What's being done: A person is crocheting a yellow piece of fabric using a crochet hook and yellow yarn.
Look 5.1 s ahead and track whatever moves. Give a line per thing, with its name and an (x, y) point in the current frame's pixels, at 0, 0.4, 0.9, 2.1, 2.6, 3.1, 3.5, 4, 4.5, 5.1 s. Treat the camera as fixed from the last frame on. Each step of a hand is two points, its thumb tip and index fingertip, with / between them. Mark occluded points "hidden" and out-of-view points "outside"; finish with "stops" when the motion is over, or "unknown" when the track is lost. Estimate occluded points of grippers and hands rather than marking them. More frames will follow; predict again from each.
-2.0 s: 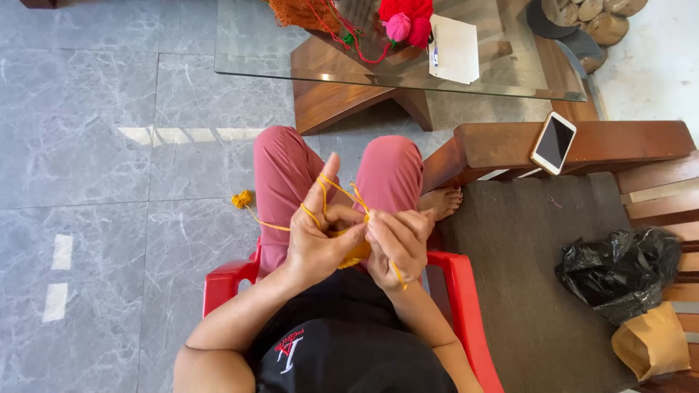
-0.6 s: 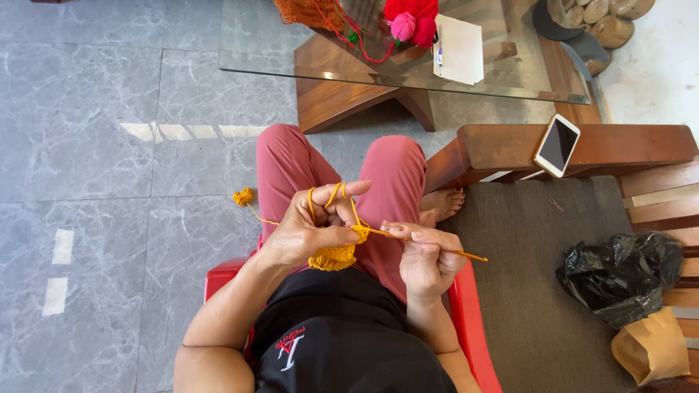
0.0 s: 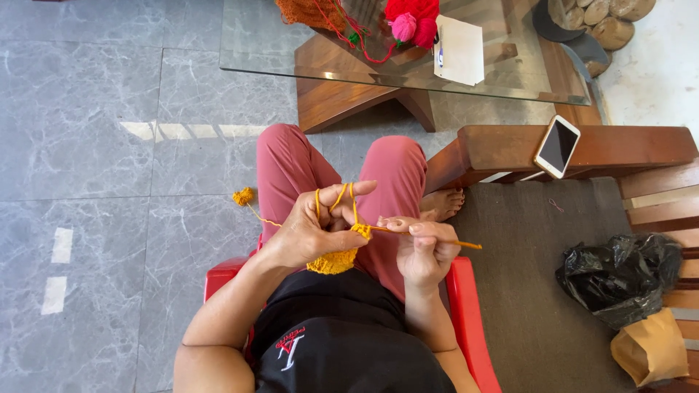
orange crochet hook: (424, 237) (408, 233) (420, 226) (423, 239) (394, 222) (423, 214) (416, 209) (416, 222) (424, 222) (427, 234)
yellow crocheted fabric: (339, 254) (356, 245) (347, 251) (339, 254) (353, 243) (353, 230) (360, 225) (369, 233) (354, 237) (344, 236)
left hand: (365, 245)/(368, 185) (378, 242)/(374, 183) (368, 237)/(366, 180) (355, 255)/(377, 204) (378, 240)/(374, 176) (333, 194)/(320, 196) (371, 267)/(338, 143) (383, 232)/(354, 154) (368, 238)/(356, 158) (362, 231)/(362, 164)
right hand: (429, 238)/(414, 232) (416, 235)/(399, 226) (433, 226)/(415, 225) (433, 237)/(418, 237) (394, 222)/(381, 220) (439, 210)/(428, 208) (432, 205)/(420, 204) (421, 225)/(423, 220) (439, 219)/(420, 218) (429, 234)/(410, 229)

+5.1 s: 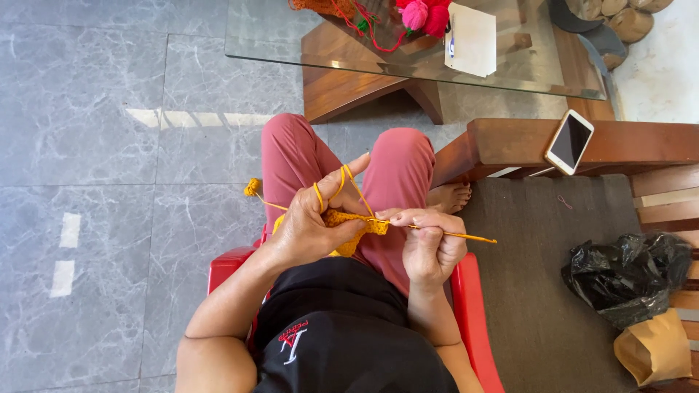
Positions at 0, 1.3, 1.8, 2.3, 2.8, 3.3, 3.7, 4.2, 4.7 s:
orange crochet hook: (435, 230) (431, 249) (409, 238) (412, 238) (435, 257) (439, 253) (424, 229) (434, 224) (405, 253)
yellow crocheted fabric: (349, 230) (352, 236) (362, 233) (360, 237) (353, 240) (351, 242) (361, 233) (358, 228) (363, 237)
left hand: (368, 226)/(369, 157) (366, 232)/(366, 164) (374, 226)/(365, 167) (378, 236)/(371, 170) (371, 232)/(371, 203) (365, 232)/(365, 207) (373, 231)/(369, 199) (329, 234)/(322, 242) (380, 233)/(346, 154)
right hand: (437, 230)/(417, 225) (442, 242)/(431, 234) (408, 243)/(395, 226) (415, 249)/(398, 231) (443, 262)/(421, 248) (445, 258)/(425, 246) (446, 230)/(426, 226) (452, 222)/(432, 222) (397, 262)/(396, 243)

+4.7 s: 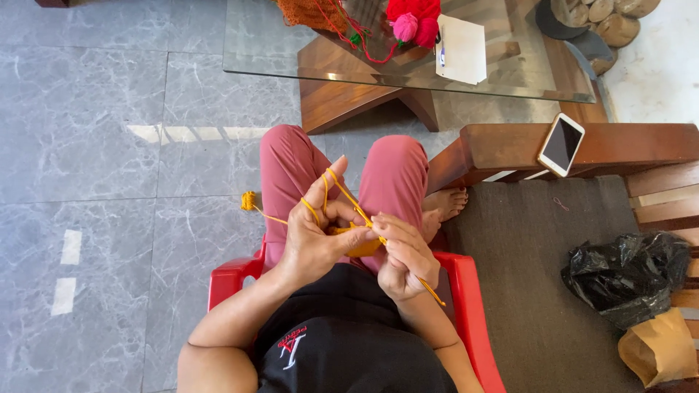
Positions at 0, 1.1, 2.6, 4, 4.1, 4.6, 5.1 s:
orange crochet hook: (400, 255) (425, 257) (403, 231) (425, 234) (423, 221) (425, 232) (417, 226)
yellow crocheted fabric: (358, 241) (351, 245) (353, 242) (367, 232) (364, 232) (360, 232) (368, 231)
left hand: (375, 237)/(339, 161) (360, 242)/(360, 173) (376, 237)/(371, 183) (378, 234)/(360, 163) (376, 235)/(357, 159) (369, 229)/(349, 154) (387, 237)/(370, 170)
right hand: (392, 264)/(390, 247) (419, 261)/(407, 249) (411, 230)/(398, 230) (435, 236)/(419, 230) (442, 223)/(423, 217) (433, 228)/(416, 224) (418, 221)/(407, 221)

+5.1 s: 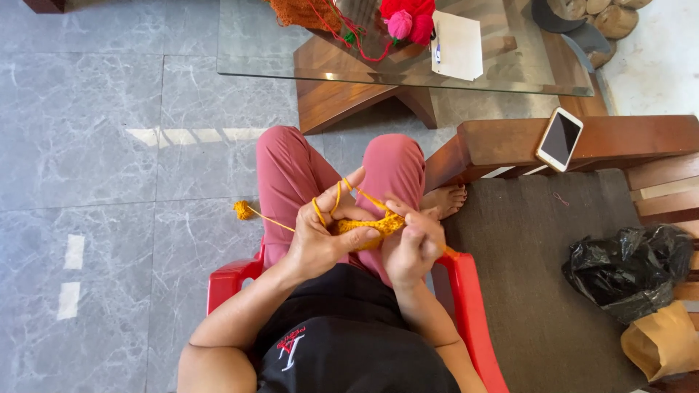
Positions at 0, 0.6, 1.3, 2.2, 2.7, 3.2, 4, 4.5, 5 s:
orange crochet hook: (413, 226) (434, 225) (426, 237) (397, 256) (380, 252) (409, 269) (411, 220) (427, 212) (415, 233)
yellow crocheted fabric: (364, 231) (352, 236) (349, 237) (349, 232) (353, 235) (349, 237) (359, 228) (357, 226) (362, 235)
left hand: (383, 237)/(364, 170) (366, 238)/(364, 183) (364, 234)/(365, 188) (356, 214)/(341, 174) (372, 230)/(346, 166) (363, 239)/(353, 173) (371, 237)/(369, 182) (323, 201)/(314, 165) (370, 234)/(344, 156)
right hand: (414, 221)/(403, 221) (445, 225)/(427, 223) (430, 236)/(412, 231) (389, 252)/(382, 241) (370, 258)/(370, 247) (411, 278)/(401, 257) (427, 219)/(405, 218) (441, 209)/(425, 211) (424, 236)/(407, 230)

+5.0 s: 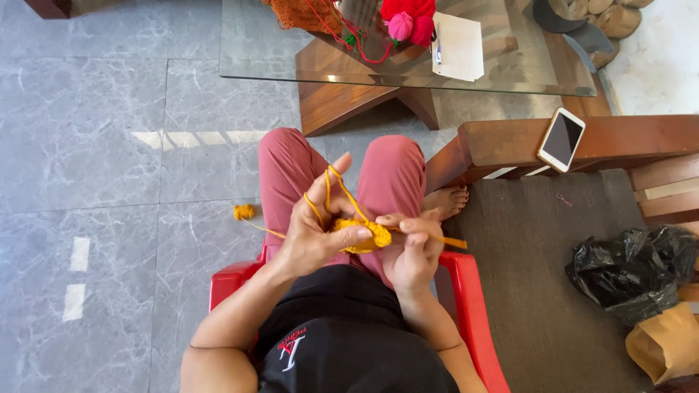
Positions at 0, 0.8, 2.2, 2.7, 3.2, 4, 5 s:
orange crochet hook: (415, 234) (402, 234) (424, 246) (417, 265) (421, 244) (414, 228) (420, 251)
yellow crocheted fabric: (362, 236) (338, 231) (359, 239) (346, 241) (358, 240) (360, 237) (350, 251)
left hand: (370, 235)/(344, 157) (369, 225)/(340, 167) (370, 243)/(331, 158) (364, 235)/(347, 161) (374, 247)/(364, 174) (376, 242)/(345, 161) (358, 255)/(355, 168)
right hand: (424, 236)/(407, 231) (399, 235)/(384, 227) (434, 255)/(411, 240) (409, 257)/(397, 253) (425, 243)/(413, 238) (425, 227)/(409, 226) (421, 257)/(409, 250)

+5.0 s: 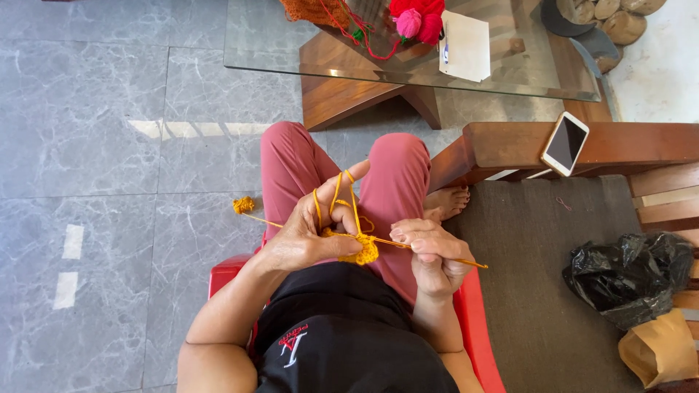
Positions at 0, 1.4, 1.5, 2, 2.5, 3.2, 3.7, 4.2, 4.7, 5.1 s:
orange crochet hook: (426, 251) (425, 232) (425, 230) (406, 228) (410, 234) (388, 239) (410, 241) (429, 249) stops
yellow crocheted fabric: (356, 249) (365, 236) (363, 236) (373, 232) (367, 232) (356, 234) (366, 237) (365, 241) (358, 240) (350, 254)
left hand: (364, 253)/(363, 165) (369, 231)/(363, 173) (366, 229)/(356, 168) (386, 239)/(369, 171) (380, 232)/(355, 165) (378, 233)/(349, 167) (369, 231)/(360, 177) (367, 240)/(367, 186) (372, 251)/(381, 193) (356, 255)/(379, 211)
right hand: (428, 257)/(415, 249) (433, 232)/(418, 228) (437, 232)/(421, 225) (399, 239)/(396, 226) (410, 238)/(400, 228) (375, 242)/(378, 235) (417, 250)/(404, 237) (434, 254)/(419, 243) (436, 262)/(420, 250) (435, 258)/(418, 251)

